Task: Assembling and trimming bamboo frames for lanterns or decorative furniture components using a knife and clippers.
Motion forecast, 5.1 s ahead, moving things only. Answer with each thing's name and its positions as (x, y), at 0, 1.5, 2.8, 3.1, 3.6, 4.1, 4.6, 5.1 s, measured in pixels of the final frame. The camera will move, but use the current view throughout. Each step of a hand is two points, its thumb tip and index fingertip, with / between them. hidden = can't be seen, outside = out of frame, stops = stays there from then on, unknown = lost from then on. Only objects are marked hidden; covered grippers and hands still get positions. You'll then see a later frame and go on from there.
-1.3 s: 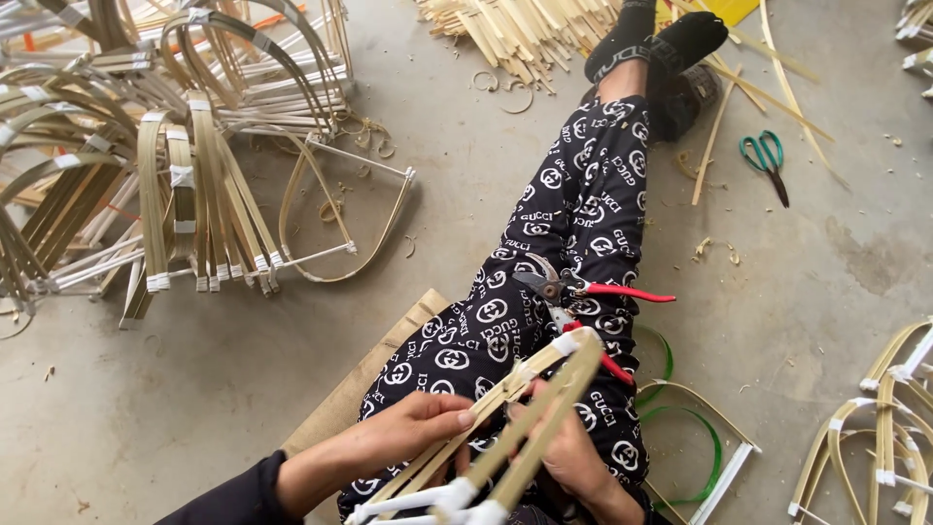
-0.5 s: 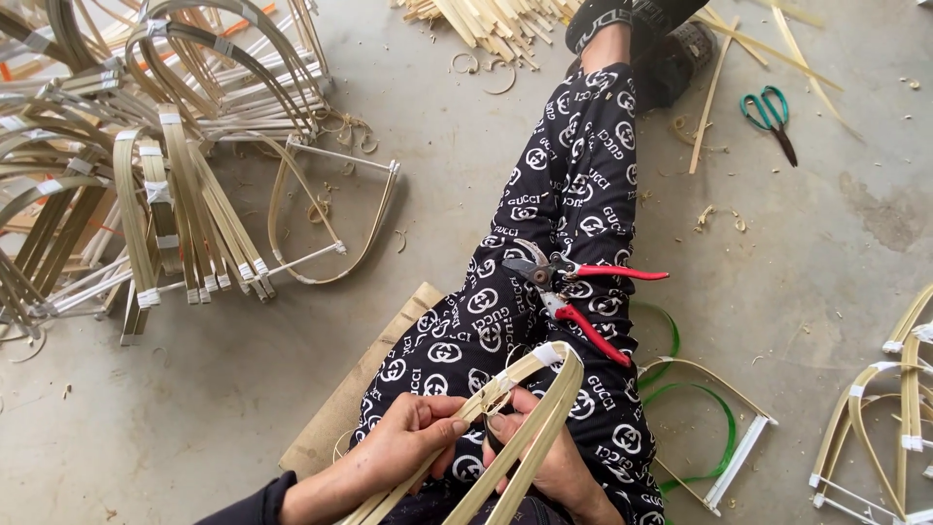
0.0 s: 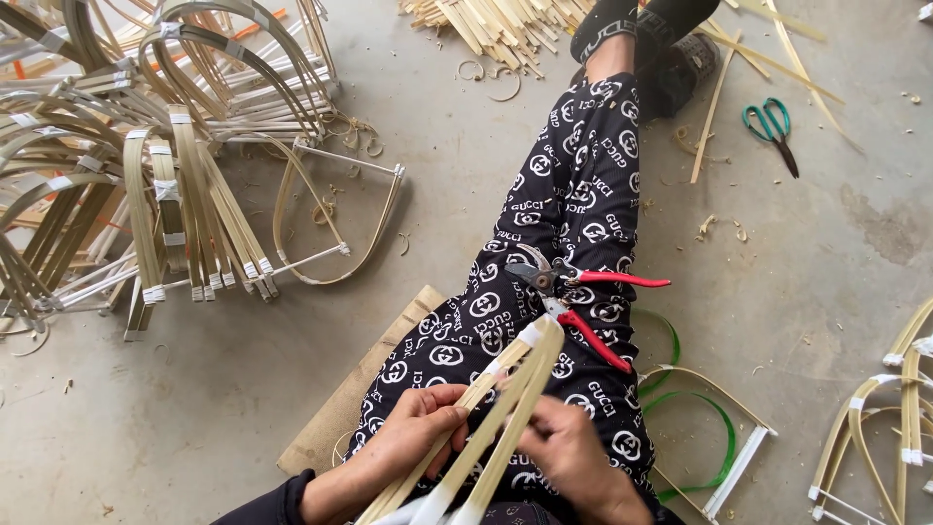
U-shaped bamboo frame with white crossbars: (474, 435) (482, 419) (445, 309) (509, 310) (529, 361) (561, 387) (550, 422) (566, 407)
wooden-handled knife: hidden (583, 434) (585, 416) (580, 436) (565, 459) (530, 441) (526, 447) (518, 438)
left hand: (463, 409)/(489, 399) (466, 386)/(494, 369) (447, 344)/(484, 425) (464, 337)/(477, 322) (485, 376)/(507, 363) (489, 387)/(505, 392) (459, 416)/(472, 424) (467, 386)/(478, 401)
right hand: (513, 429)/(503, 386) (557, 351)/(515, 335) (556, 348)/(519, 333) (547, 365)/(518, 381) (549, 391)/(531, 366) (520, 417)/(517, 381) (517, 416)/(509, 395) (511, 417)/(507, 381)

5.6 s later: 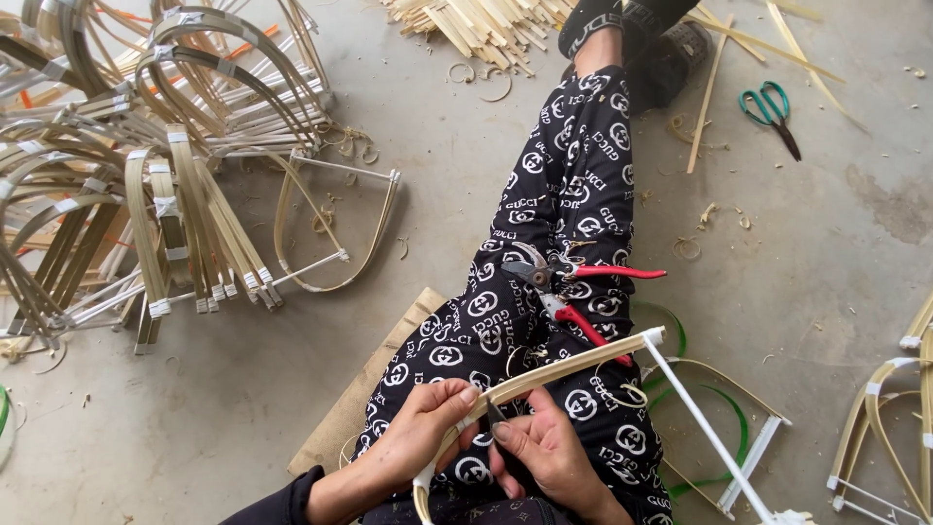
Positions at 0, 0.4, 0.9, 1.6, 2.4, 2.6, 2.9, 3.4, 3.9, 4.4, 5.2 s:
U-shaped bamboo frame with white crossbars: (583, 437) (570, 435) (586, 423) (558, 452) (583, 424) (602, 419) (596, 427) (571, 419) (607, 419) (570, 433) (585, 434)
wooden-handled knife: (513, 455) (564, 439) (525, 449) (546, 452) (545, 450) (516, 464) (522, 462) (566, 450) (530, 476) (551, 489) (521, 488)
left hand: (471, 391)/(480, 412) (453, 410)/(463, 430) (485, 398)/(495, 415) (451, 416)/(466, 433) (476, 409)/(493, 422) (484, 402)/(498, 418) (479, 420)/(492, 434) (469, 426)/(485, 438) (500, 423)/(512, 439) (460, 447)/(473, 461) (473, 455)/(484, 470)
right hand: (503, 427)/(499, 390) (550, 396)/(544, 370) (513, 419)/(514, 376) (530, 407)/(525, 372) (532, 417)/(527, 394) (513, 433)/(517, 391) (518, 436)/(510, 407) (554, 419)/(545, 380) (523, 455)/(526, 397) (539, 453)/(539, 410) (517, 473)/(511, 434)

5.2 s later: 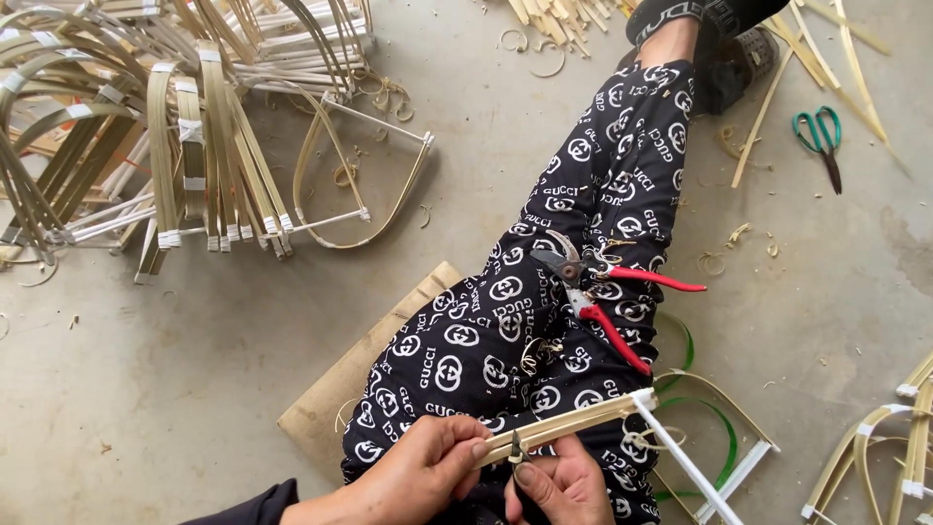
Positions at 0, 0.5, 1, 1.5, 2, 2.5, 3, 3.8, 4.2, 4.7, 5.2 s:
U-shaped bamboo frame with white crossbars: (605, 445) (616, 447) (598, 443) (539, 458) (519, 461) (540, 455) (516, 473) (539, 464) (539, 425) (540, 410) (408, 345)
wooden-handled knife: (523, 484) (520, 484) (521, 482) (548, 481) (547, 485) (531, 484) (530, 491) (548, 445) (531, 401) (569, 343) (620, 266)
left hand: (486, 447)/(495, 464) (491, 441)/(498, 460) (474, 448)/(482, 468) (440, 468)/(446, 489) (435, 456)/(441, 480) (495, 448)/(497, 464) (473, 470)/(476, 486) (480, 429)/(491, 436) (494, 389)/(509, 383) (499, 366)/(512, 371) (502, 326)/(519, 325)
right hand: (523, 470)/(518, 429) (523, 470)/(525, 411) (525, 469)/(531, 411) (538, 465)/(541, 411) (530, 466)/(524, 437) (526, 474)/(525, 440) (526, 487)/(523, 456) (526, 465)/(541, 410) (527, 423)/(546, 369) (548, 384)/(557, 325) (598, 264)/(623, 216)

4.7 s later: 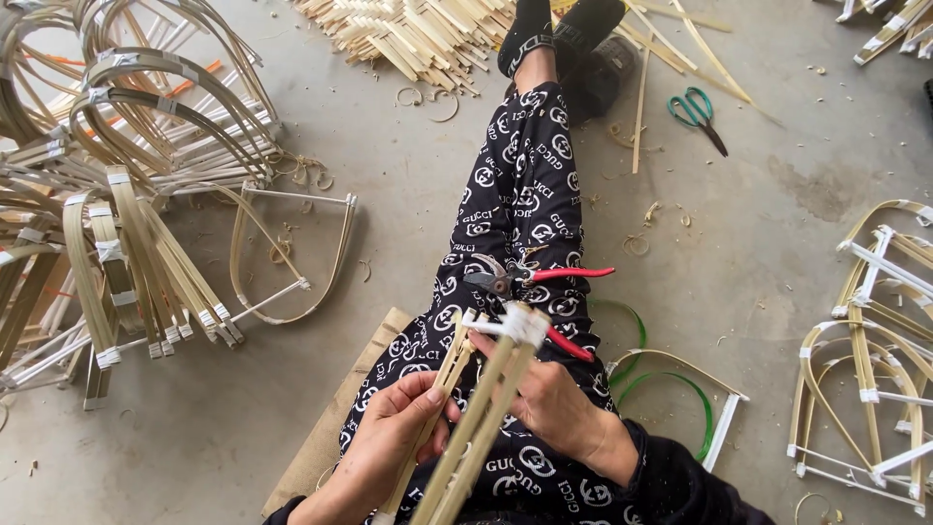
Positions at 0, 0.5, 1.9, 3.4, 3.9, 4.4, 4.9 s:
U-shaped bamboo frame with white crossbars: (466, 416) (308, 390) (565, 329) outside outside stops
U-shaped bamboo frame with white crossbars: (682, 413) (682, 413) (682, 413) (682, 413) (759, 348) (685, 366) (577, 326)
wooden-handled knife: (506, 349) (521, 267) (530, 430) stops
green plastic strap: (663, 384) (663, 384) (663, 384) (663, 384) (663, 384) (663, 384) (684, 424)
left hand: (441, 388)/(457, 389) (426, 350)/(442, 345) (499, 443)/(500, 428) (399, 309)/(409, 280) (500, 317)/(512, 287) (557, 307)/(574, 277) (537, 344)/(563, 340)
right hand: (486, 392)/(477, 335) (493, 272)/(497, 226) (557, 325)/(549, 291) (787, 439)/(798, 442) (841, 394)/(855, 377) (844, 370)/(776, 328) (654, 461)/(660, 456)

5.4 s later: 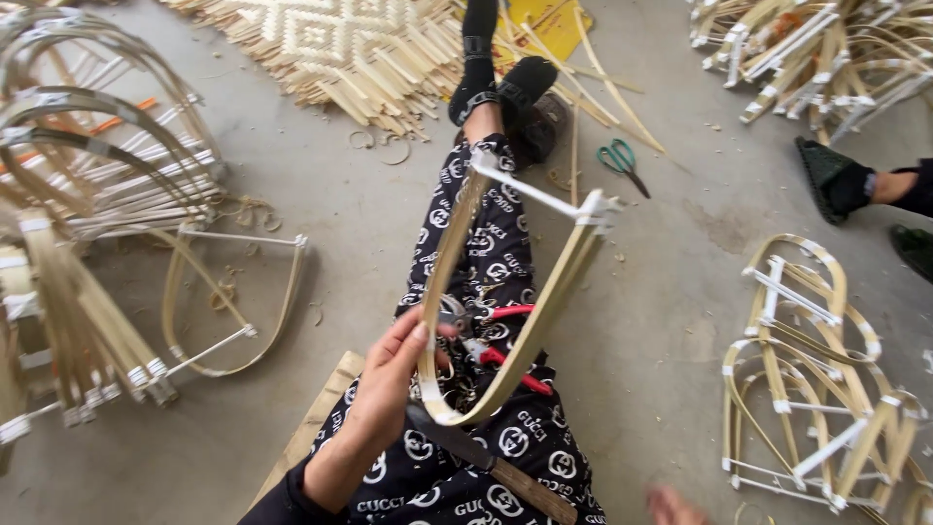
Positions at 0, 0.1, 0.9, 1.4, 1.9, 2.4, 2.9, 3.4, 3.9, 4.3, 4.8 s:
U-shaped bamboo frame with white crossbars: (503, 284) (492, 261) (479, 329) (433, 406) (478, 397) (517, 412) (519, 442) (484, 476) (582, 428) (576, 458) (586, 427)
wooden-handled knife: (488, 462) (488, 462) (514, 434) (530, 398) (501, 479) (468, 491) (445, 492) (475, 488) (465, 486) (459, 518) (469, 504)
left hand: (428, 334)/(447, 312) (395, 326)/(402, 293) (403, 373)/(391, 352) (377, 400)/(415, 409) (403, 399)/(427, 377) (427, 410)/(450, 402) (429, 416)/(455, 417) (375, 474)/(404, 470) (434, 408)/(457, 414) (430, 437)/(451, 442) (426, 424)/(451, 429)
right hand: (656, 474)/(651, 459) (632, 440)/(627, 421) (472, 382)/(448, 375) (496, 338)/(484, 338) (471, 426)/(445, 396) (457, 463)/(438, 429) (447, 493)/(446, 434) (466, 473)/(455, 444) (464, 487)/(457, 432) (462, 514)/(455, 456) (464, 502)/(465, 431)

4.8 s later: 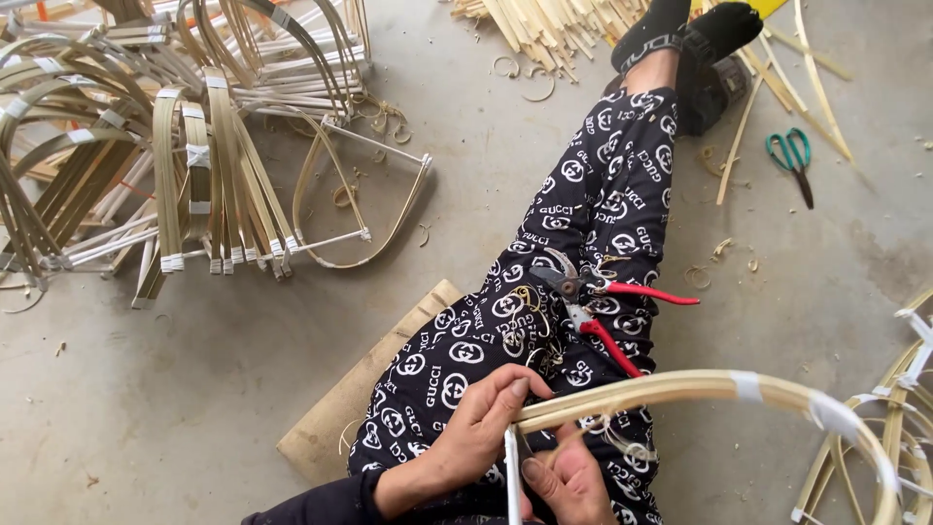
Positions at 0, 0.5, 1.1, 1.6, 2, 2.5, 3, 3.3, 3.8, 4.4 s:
U-shaped bamboo frame with white crossbars: (692, 445) (620, 444) (606, 460) (631, 454) (593, 475) (519, 481) (508, 485) (508, 490) (497, 495) (464, 434)
wooden-handled knife: (529, 467) (554, 471) (556, 472) (534, 469) (501, 482) (507, 478) (494, 484) (494, 502) (490, 501) (544, 481)
left hand: (519, 382)/(540, 395) (478, 408)/(496, 424) (464, 433)/(483, 445) (508, 426)/(534, 422) (478, 451)/(503, 454) (408, 481)/(438, 478) (465, 483)/(499, 479) (435, 514)/(465, 509) outside/(451, 516) (472, 410)/(496, 412)
right hand: (531, 466)/(543, 398) (547, 453)/(540, 419) (549, 460)/(544, 431) (543, 463)/(536, 417) (505, 483)/(501, 453) (510, 488)/(501, 479) (505, 496)/(506, 459) (500, 497)/(493, 472) (499, 498)/(481, 478) (503, 407)/(487, 401)

